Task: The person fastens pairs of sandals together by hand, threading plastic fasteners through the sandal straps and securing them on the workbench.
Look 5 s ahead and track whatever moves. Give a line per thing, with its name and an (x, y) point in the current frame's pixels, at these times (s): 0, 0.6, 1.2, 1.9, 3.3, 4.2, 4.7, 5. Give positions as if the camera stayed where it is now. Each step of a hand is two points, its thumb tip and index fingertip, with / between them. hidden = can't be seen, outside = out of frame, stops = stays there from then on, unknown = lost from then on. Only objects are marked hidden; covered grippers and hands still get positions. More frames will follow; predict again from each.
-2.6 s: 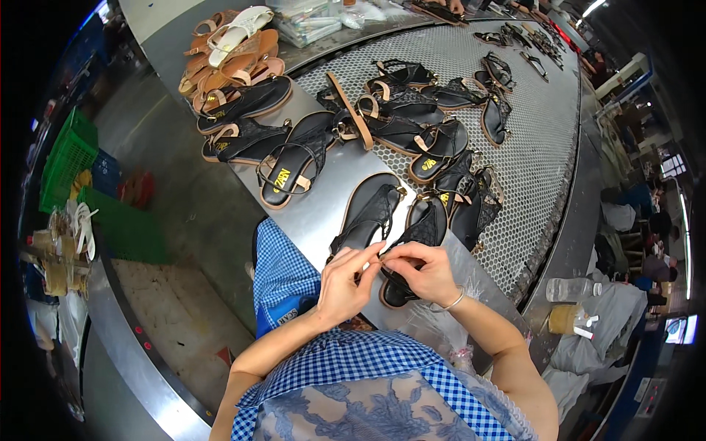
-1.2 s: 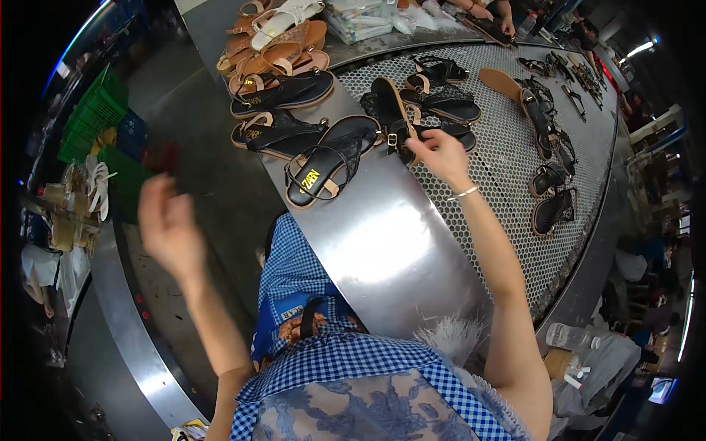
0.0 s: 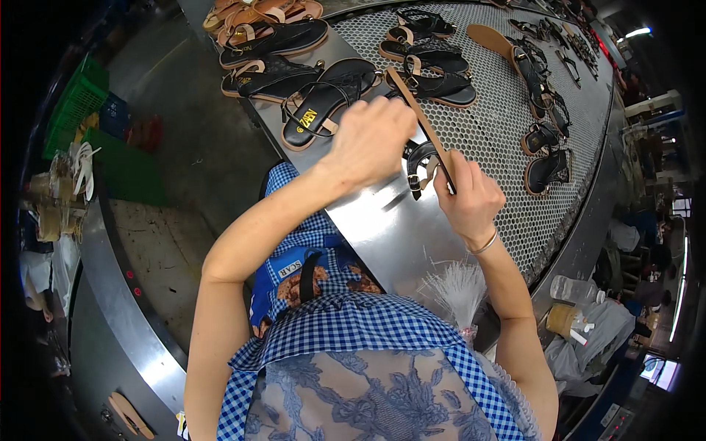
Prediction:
black thong sandal: (328, 103) (328, 103) (328, 103) (340, 127) (64, 261) hidden hidden hidden
black thong sandal: (421, 132) (379, 160) (379, 160) (386, 153) (87, 283) hidden hidden hidden
black thong sandal: (422, 23) (422, 23) (422, 23) (422, 23) (405, 19) (387, 119) (350, 123) (350, 123)
black thong sandal: (425, 55) (425, 55) (425, 55) (425, 55) (425, 55) (422, 185) (424, 176) (424, 176)
thin plastic fastener: hidden (430, 220) (476, 179) (349, 178) hidden hidden hidden hidden
left hand: (402, 134)/(402, 131) (387, 226)/(387, 221) (432, 298)/(436, 295) (330, 176)/(331, 172) (53, 323)/(46, 322) (363, 178)/(362, 104) (332, 184)/(343, 166) (421, 306)/(456, 303)
right hand: (444, 168)/(455, 152) (431, 223)/(430, 217) (471, 183)/(468, 189) (373, 184)/(374, 184) (401, 45)/(403, 20) (433, 178)/(417, 146) (462, 259)/(465, 257) (444, 265)/(448, 263)

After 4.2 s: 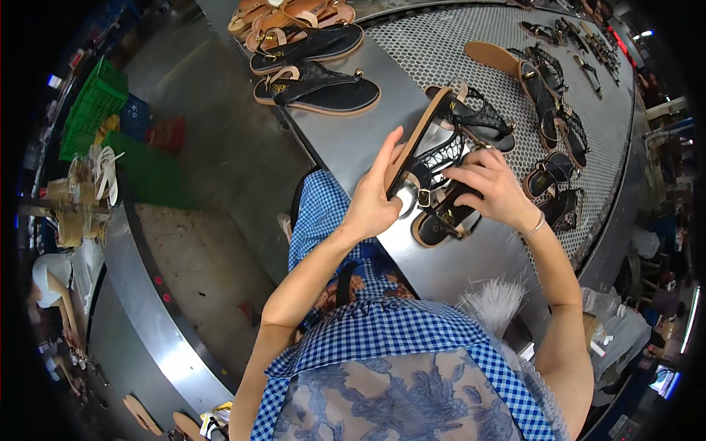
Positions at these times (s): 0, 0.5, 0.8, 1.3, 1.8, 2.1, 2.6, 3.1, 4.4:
black thong sandal: (422, 147) (386, 148) (386, 148) (386, 148) (388, 145) (384, 153) (385, 144) (394, 156) (407, 146)
black thong sandal: (452, 209) (454, 200) (454, 200) (454, 200) (452, 194) (447, 205) (452, 193) (453, 198) (470, 179)
thin plastic fastener: hidden (473, 280) (465, 287) (472, 199) (404, 193) (447, 139) (423, 188) (456, 209) (417, 214)
left hand: (396, 201)/(397, 129) (370, 212)/(381, 196) (445, 321)/(478, 318) (459, 303)/(481, 300) (382, 193)/(380, 186) (381, 208)/(345, 151) (363, 172)/(370, 162) (381, 189)/(380, 184) (411, 225)/(422, 203)
right hand: (462, 202)/(449, 172) (486, 277)/(489, 275) (468, 282)/(473, 281) (484, 200)/(475, 197) (422, 204)/(422, 204) (449, 141)/(446, 140) (439, 201)/(440, 201) (460, 209)/(461, 211) (423, 229)/(424, 221)

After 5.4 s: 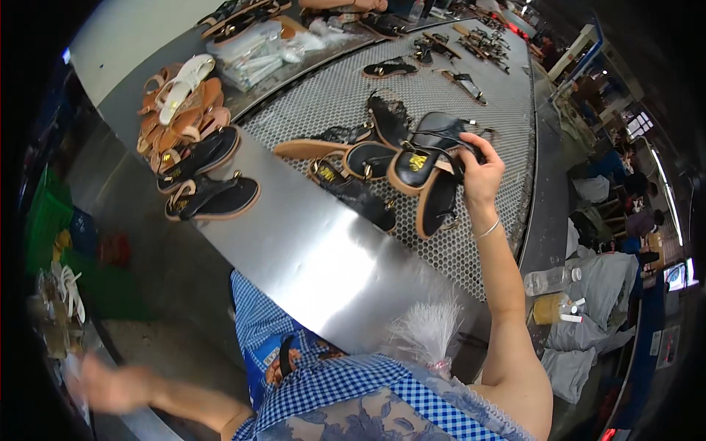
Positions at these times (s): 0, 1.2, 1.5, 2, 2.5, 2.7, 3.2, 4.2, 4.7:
black thong sandal: (428, 150) (290, 251) (290, 251) (290, 251) (301, 251) (302, 261) (305, 257) (301, 259) (256, 284)
black thong sandal: (439, 198) (358, 283) (358, 283) (358, 283) (364, 272) (359, 278) (361, 275) (358, 274) (240, 261)
thin plastic fastener: hidden (432, 292) (419, 307) (435, 228) (329, 290) (322, 297) (331, 293) (329, 288) hidden
left hand: (89, 362)/(81, 355) (363, 358)/(382, 352) (409, 353)/(437, 341) (410, 354)/(429, 343) (301, 302)/(300, 302) (314, 311)/(311, 310) (315, 299)/(321, 290) (326, 299)/(325, 283) (150, 326)/(137, 311)
right hand: (459, 149)/(459, 136) (437, 288)/(439, 285) (420, 301)/(429, 300) (449, 227)/(437, 222) (345, 303)/(347, 301) (335, 306)/(335, 306) (344, 303)/(338, 300) (338, 292)/(335, 287) (435, 162)/(453, 141)

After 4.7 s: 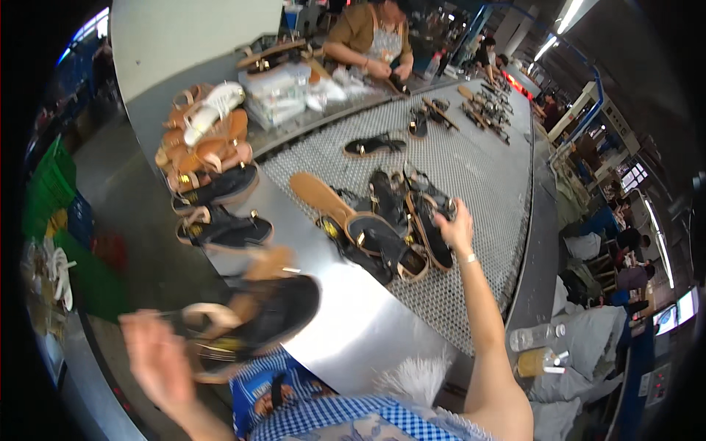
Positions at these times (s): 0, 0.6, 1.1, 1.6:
black thong sandal: (429, 229) (433, 222) (336, 262) (329, 346)
black thong sandal: (429, 191) (427, 187) (432, 237) (340, 293)
left hand: (148, 342)/(134, 324) (98, 348)/(83, 337) (300, 259)/(330, 265) (328, 366)/(335, 332)
right hand: (433, 219)/(450, 200) (438, 198)/(439, 193) (465, 219)/(461, 216) (383, 297)/(377, 272)

